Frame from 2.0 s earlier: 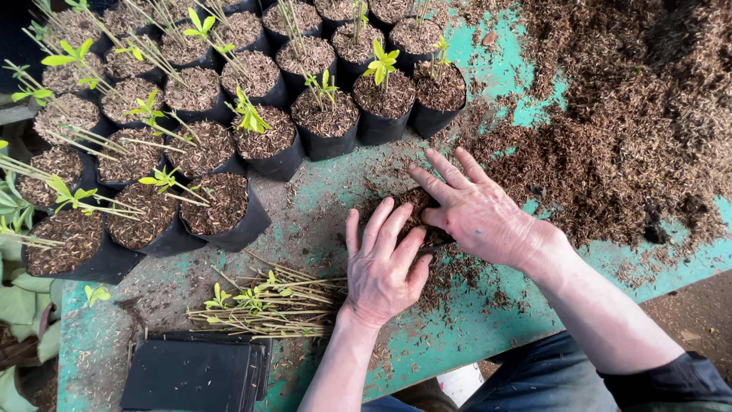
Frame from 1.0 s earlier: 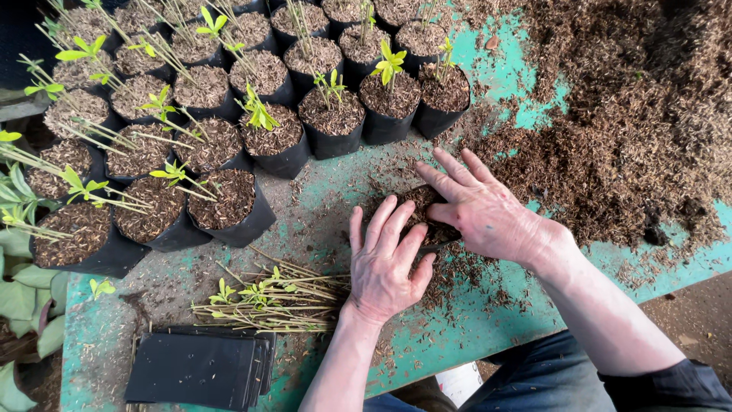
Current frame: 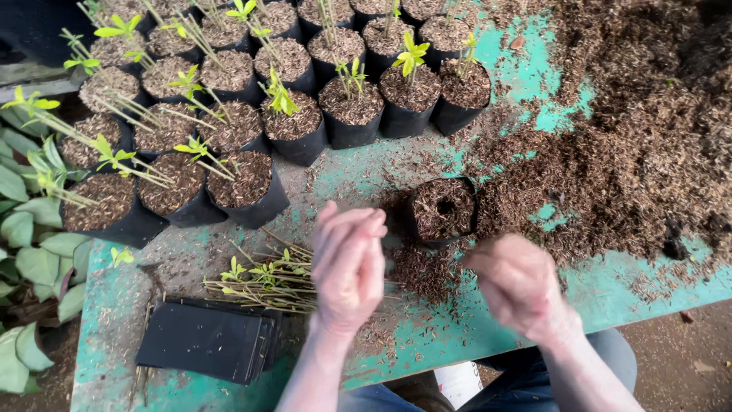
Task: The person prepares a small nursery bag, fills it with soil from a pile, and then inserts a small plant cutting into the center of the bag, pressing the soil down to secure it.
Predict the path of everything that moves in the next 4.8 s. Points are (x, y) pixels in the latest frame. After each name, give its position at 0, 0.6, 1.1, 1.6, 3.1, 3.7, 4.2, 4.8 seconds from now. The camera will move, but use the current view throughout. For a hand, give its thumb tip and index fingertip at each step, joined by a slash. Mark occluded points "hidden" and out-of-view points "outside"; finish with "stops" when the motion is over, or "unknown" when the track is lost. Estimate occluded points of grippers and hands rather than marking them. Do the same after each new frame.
bare stem cuttings: hidden hidden (319, 228) (303, 219) (302, 228) (311, 226) (306, 210) (298, 211)
left hand: (377, 235)/(381, 223) (220, 251)/(209, 207) (221, 237)/(211, 203) (302, 217)/(307, 216) (301, 222)/(300, 220) (310, 221)/(307, 219) (312, 211)/(310, 205) (294, 207)/(294, 199)
right hand: (485, 263)/(466, 261) (346, 265)/(344, 259) (345, 248)/(344, 251) (339, 245)/(335, 243) (347, 248)/(336, 252) (346, 265)/(345, 263) (346, 269)/(340, 263) (236, 330)/(203, 311)

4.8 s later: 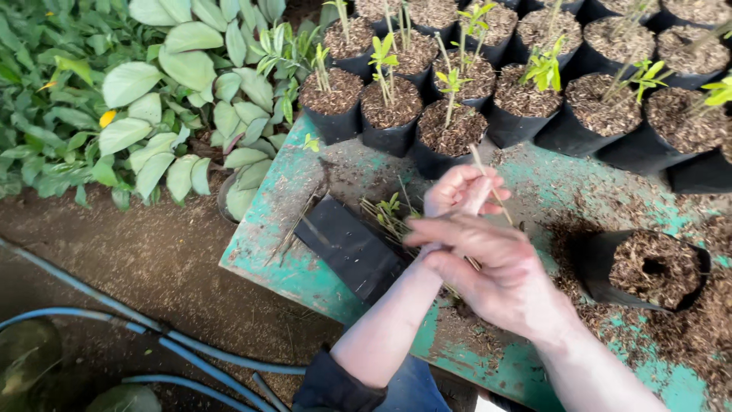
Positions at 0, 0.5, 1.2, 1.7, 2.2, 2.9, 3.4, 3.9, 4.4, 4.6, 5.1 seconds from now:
bare stem cuttings: (491, 185) (457, 172) (465, 178) (468, 178) (514, 205) (525, 212) (507, 206) (447, 176) stops
thin bare stem: hidden hidden hidden (484, 236) (520, 208) (520, 209) (525, 207) (492, 216) stops
left hand: (491, 180)/(493, 173) (456, 170)/(457, 160) (465, 177)/(466, 167) (469, 178)/(469, 169) (517, 207)/(522, 201) (525, 221)/(526, 217) (511, 208)/(516, 202) (451, 173)/(440, 170) stops
right hand: (430, 258)/(413, 226) (503, 265)/(502, 262) (500, 262)/(508, 265) (505, 255)/(514, 254) (527, 236)/(522, 240) (521, 234)/(523, 234) (521, 236)/(521, 239) (512, 251)/(508, 245) (482, 261)/(483, 254) (492, 257)/(488, 257) (476, 253)/(477, 245)

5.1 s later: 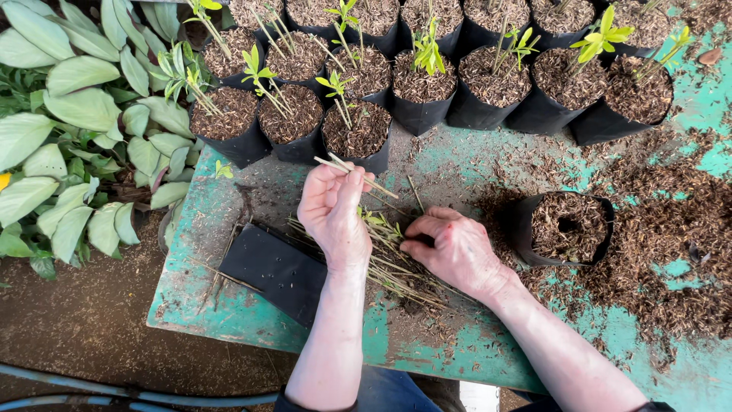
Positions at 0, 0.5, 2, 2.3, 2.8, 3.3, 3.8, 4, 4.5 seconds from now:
bare stem cuttings: (357, 175) (359, 176) (591, 190) (592, 201) (581, 211) (594, 212) (600, 208) (603, 207) (598, 210)
leafy green cutting: (391, 231) (413, 212) outside outside (681, 193) (626, 202) (613, 201) (611, 199) (612, 206)
left hand: (359, 172)/(350, 169) (362, 174)/(353, 170) (597, 202)/(593, 198) (590, 212)/(588, 210) (585, 215)/(579, 220) (589, 218)/(590, 217) (597, 216)/(591, 213) (602, 214)/(595, 211) (595, 219)/(589, 216)
right hand: (409, 243)/(409, 234) (432, 228)/(429, 222) (702, 202)/outside (702, 202)/outside (651, 208)/(692, 189) (619, 214)/(653, 183) (602, 216)/(639, 182) (600, 219)/(629, 185) (601, 220)/(627, 190)

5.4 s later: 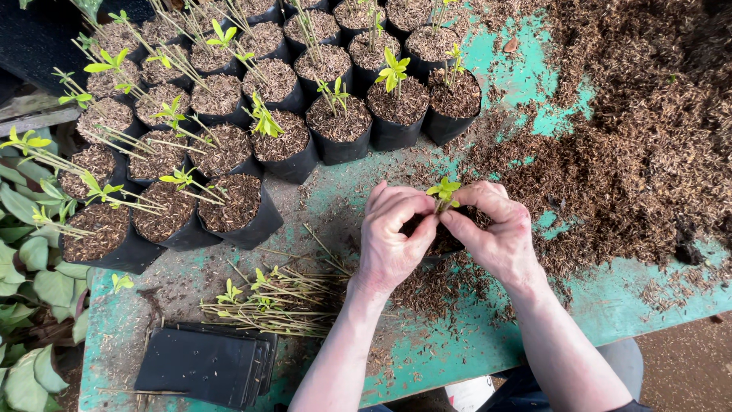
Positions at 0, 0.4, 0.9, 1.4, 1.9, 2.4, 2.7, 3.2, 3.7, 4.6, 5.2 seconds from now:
right hand: (444, 211)/(447, 204) (446, 208)/(447, 208) (448, 204)/(448, 204) (451, 202)/(450, 203) (447, 201)/(449, 204) (487, 206)/(482, 191) (467, 229)/(481, 189) (471, 242)/(474, 226) (555, 132)/(514, 147) (489, 211)/(483, 170) (440, 272)/(446, 184)

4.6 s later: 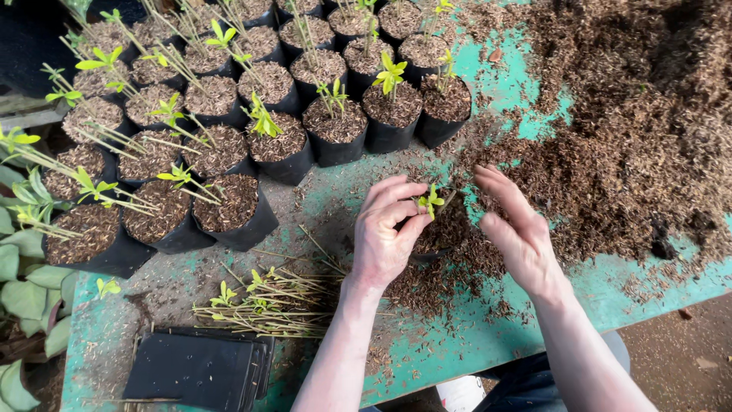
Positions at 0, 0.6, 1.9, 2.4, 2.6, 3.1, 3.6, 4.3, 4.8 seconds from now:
leafy green cutting: (431, 201) (433, 201) (437, 201) (443, 214) stops
left hand: (431, 213)/(426, 215) (435, 214)/(428, 217) (435, 215)/(428, 218) (426, 227)/(424, 222) (429, 227)/(428, 223) (412, 210)/(410, 189) (405, 213)/(412, 195) (408, 209)/(414, 191) (412, 216)/(417, 194)
right hand: (485, 210)/(477, 172) (437, 272)/(442, 186) (436, 268)/(439, 190) (431, 272)/(432, 194) (432, 272)/(437, 192) (464, 270)/(455, 196) (466, 252)/(464, 236) (498, 233)/(488, 223) (447, 209)/(418, 200)

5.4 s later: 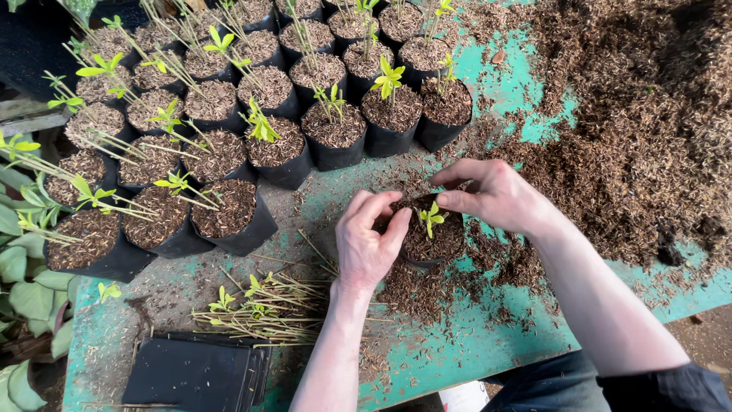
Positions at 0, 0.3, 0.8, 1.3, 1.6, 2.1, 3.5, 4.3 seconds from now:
soil-filled black nursery bag: (431, 235) (431, 234) (431, 236) (432, 240) (431, 236) (433, 232) (446, 240) (449, 243)
left hand: (408, 210)/(401, 197) (405, 211)/(410, 199) (408, 201)/(416, 197) (405, 201)/(415, 201) (417, 205)/(405, 195) (404, 211)/(407, 206) (414, 220)/(417, 214) (417, 218)/(420, 216)
right hand: (439, 198)/(434, 189) (419, 199)/(420, 196) (415, 211)/(421, 200) (417, 214)/(417, 209) (421, 208)/(415, 201) (435, 190)/(437, 195) (449, 216)/(459, 211) (428, 228)/(422, 216)

